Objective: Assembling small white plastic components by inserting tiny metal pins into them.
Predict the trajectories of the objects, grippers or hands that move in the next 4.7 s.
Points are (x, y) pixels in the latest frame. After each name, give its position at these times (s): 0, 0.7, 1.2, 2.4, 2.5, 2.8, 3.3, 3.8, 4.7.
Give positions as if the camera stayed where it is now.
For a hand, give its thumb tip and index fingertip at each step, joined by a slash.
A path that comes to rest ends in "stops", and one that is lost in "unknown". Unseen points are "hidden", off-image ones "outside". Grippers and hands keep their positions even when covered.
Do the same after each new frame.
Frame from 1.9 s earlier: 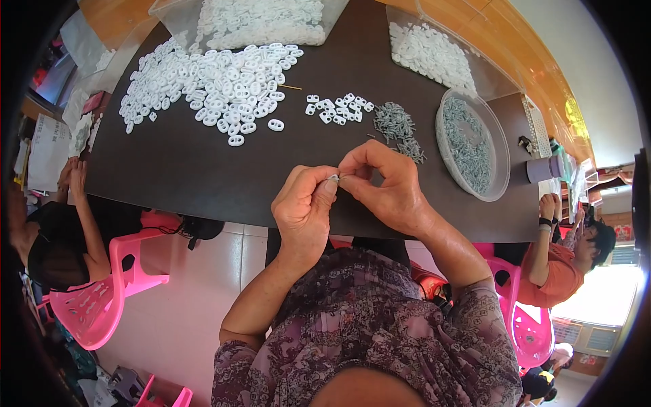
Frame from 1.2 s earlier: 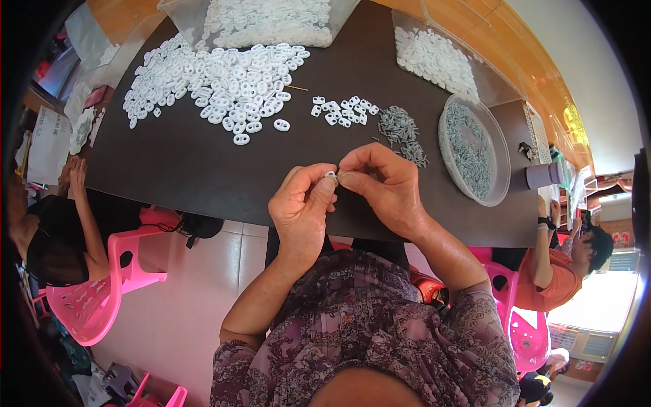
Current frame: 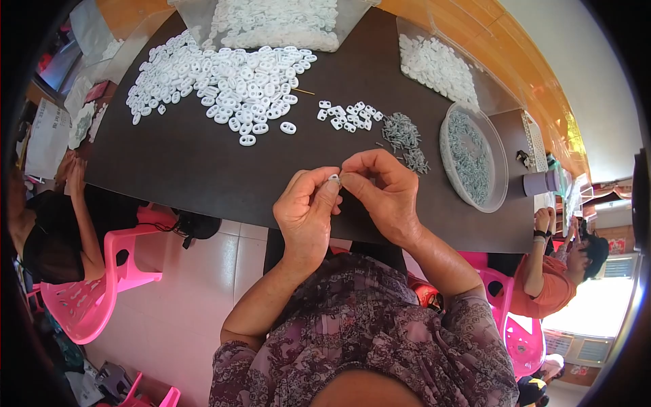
small white plastic insert: (334, 178) (334, 176) (332, 177) (327, 180) (332, 181) (338, 181) (339, 178) (341, 176) (349, 179)
white oval two-hole housing: (288, 128) (288, 128) (288, 128) (339, 159) (344, 161) (349, 164) (346, 167) (343, 169) (351, 170)
left hand: (336, 182)/(338, 173) (333, 181)/(336, 169) (331, 181)/(335, 171) (321, 179)/(322, 169) (327, 179)/(327, 172) (334, 179)/(334, 172) (335, 179)/(334, 171) (337, 176)/(333, 158) (338, 175)/(339, 159)
right hand: (345, 178)/(346, 167) (348, 179)/(347, 172) (344, 178)/(344, 176) (348, 158)/(343, 150) (354, 160)/(349, 151) (358, 164)/(353, 155) (355, 167)/(352, 159) (354, 172)/(350, 164) (353, 185)/(356, 163)

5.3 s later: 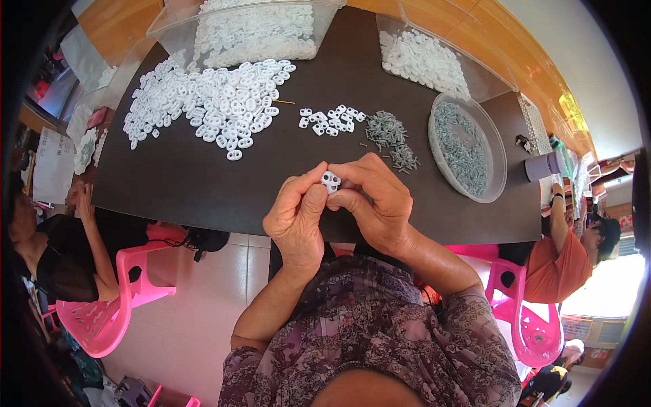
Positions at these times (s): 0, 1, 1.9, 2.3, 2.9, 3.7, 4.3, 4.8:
small white plastic insert: (332, 188) (347, 196) (364, 196) (364, 200) (359, 205) (382, 155) hidden hidden
white oval two-hole housing: (331, 180) (344, 186) (364, 189) (364, 193) (360, 200) (381, 153) hidden hidden
left hand: (321, 186)/(322, 164) (330, 193)/(331, 177) (353, 195)/(356, 178) (350, 198)/(356, 182) (350, 205)/(355, 191) (332, 180)/(333, 162) (294, 129)/(300, 121) (294, 129)/(297, 123)
right hand: (337, 192)/(335, 169) (346, 204)/(353, 176) (357, 202)/(374, 178) (357, 204)/(373, 184) (350, 207)/(367, 190) (387, 163)/(393, 150) (452, 31)/(453, 28) (421, 102)/(423, 94)

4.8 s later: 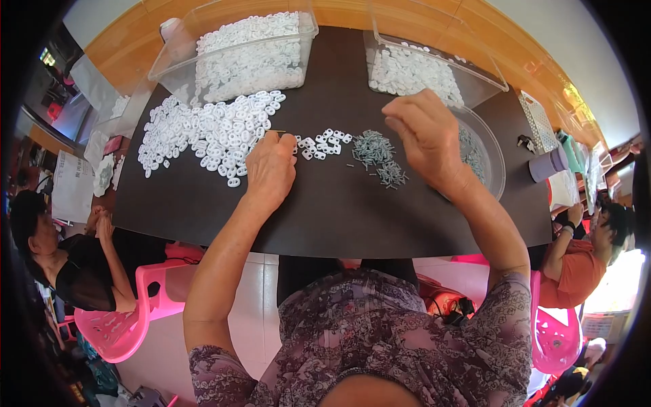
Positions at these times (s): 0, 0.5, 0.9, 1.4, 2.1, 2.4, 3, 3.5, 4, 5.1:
small white plastic insert: (295, 150) (298, 162) (309, 181) (314, 185) (320, 191) (315, 194) (314, 199) (317, 202) (317, 203) (283, 203)
tiny metal pin: hidden hidden hidden (323, 184) (326, 190) (327, 193) (324, 200) (325, 202) (324, 201) (294, 199)
left hand: (287, 155)/(289, 149) (292, 159)/(293, 160) (301, 175)/(309, 174) (307, 180)/(314, 177) (311, 190)/(314, 182) (315, 194)/(315, 183) (315, 197)/(320, 195) (319, 200)/(324, 200) (318, 202)/(323, 201) (285, 203)/(291, 197)
right hand: (395, 119)/(394, 112) (360, 165)/(359, 162) (359, 170)/(357, 169) (333, 186)/(330, 177) (331, 193)/(330, 187) (334, 196)/(333, 185) (332, 203)/(331, 191) (331, 204)/(330, 193) (327, 203)/(326, 194) (301, 164)/(293, 155)

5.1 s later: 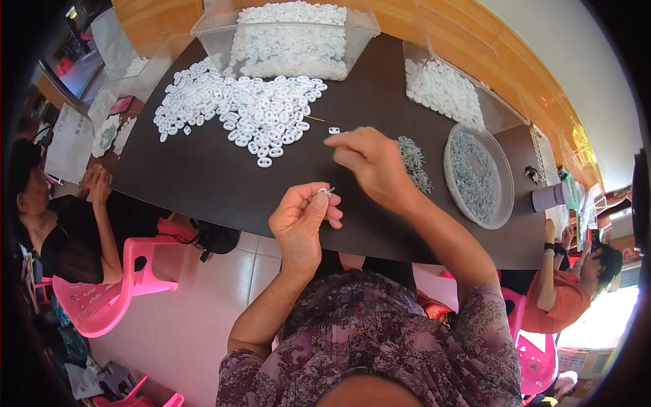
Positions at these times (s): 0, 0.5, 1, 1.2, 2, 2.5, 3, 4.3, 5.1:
small white plastic insert: (323, 191) (322, 198) (322, 199) (323, 200) (322, 189) (368, 194) (373, 203) (374, 209) (376, 210)
tiny metal pin: (332, 189) (330, 195) (331, 197) (331, 196) (330, 184) (375, 189) (379, 198) (379, 204) hidden
white oval two-hole housing: hidden (298, 139) (292, 156) (295, 162) (352, 177) (394, 184) (389, 205) (383, 198) (376, 202)
left hand: (323, 192)/(327, 187) (317, 198)/(321, 191) (320, 201)/(324, 192) (319, 200)/(323, 191) (320, 188)/(324, 185) (368, 193)/(370, 189) (372, 203)/(375, 200) (376, 212)/(375, 203) (372, 209)/(371, 189)
right hand: (342, 156)/(335, 145) (314, 144)/(303, 141) (309, 154)/(301, 152) (309, 164)/(309, 159) (357, 174)/(352, 162) (402, 189)/(400, 181) (396, 206)/(397, 197) (393, 198)/(391, 191) (387, 206)/(382, 198)

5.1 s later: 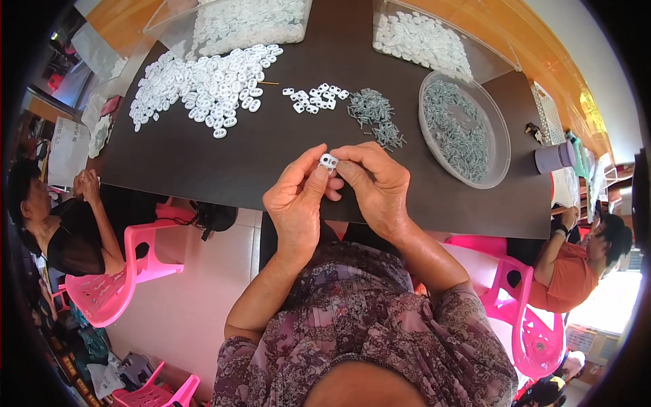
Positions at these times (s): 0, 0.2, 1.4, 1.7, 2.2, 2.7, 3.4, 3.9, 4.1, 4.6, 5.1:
small white plastic insert: (330, 169) (333, 169) (326, 165) (326, 164) (324, 171) (320, 168) (319, 174) (317, 177) (316, 173) (307, 182) (300, 183)
white oval two-hole housing: (329, 161) (333, 161) (325, 157) (326, 155) (324, 165) (318, 160) (318, 168) (317, 173) (316, 169) (307, 177) (300, 180)
left hand: (324, 168)/(323, 147) (328, 168)/(329, 148) (317, 162)/(320, 144) (313, 161)/(317, 143) (310, 168)/(314, 155) (306, 166)/(307, 150) (304, 175)/(310, 160) (303, 178)/(306, 162) (302, 174)/(306, 161) (291, 186)/(296, 169) (285, 183)/(294, 175)
right hand: (343, 164)/(335, 155) (347, 164)/(339, 154) (333, 172)/(333, 153) (331, 171)/(333, 148) (325, 175)/(333, 154) (320, 178)/(327, 147) (315, 178)/(326, 157) (309, 179)/(322, 161) (311, 173)/(320, 157) (302, 184)/(312, 162) (292, 184)/(302, 170)

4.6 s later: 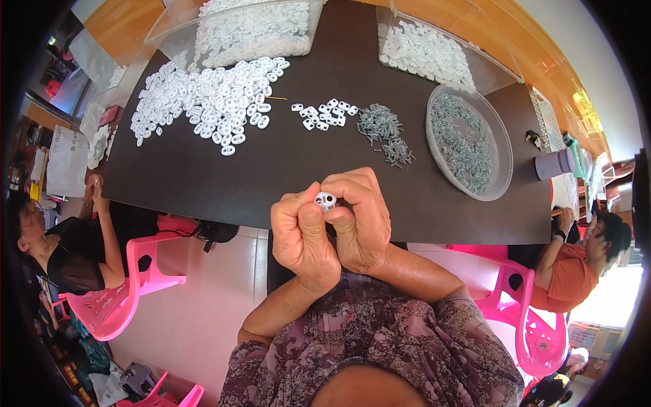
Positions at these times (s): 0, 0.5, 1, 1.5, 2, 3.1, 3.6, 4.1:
left hand: (310, 208)/(313, 191) (302, 205)/(310, 196) (242, 135)/(249, 116) (230, 125)/(239, 108) (249, 123)/(248, 123) (301, 179)/(304, 177) (301, 190)/(301, 187) unknown
right hand: (321, 207)/(331, 185) (310, 205)/(320, 192) (445, 63)/(445, 54) (452, 27)/(450, 21) (448, 42)/(447, 36) (320, 163)/(320, 158) (383, 121)/(380, 116) (387, 141)/(380, 137)

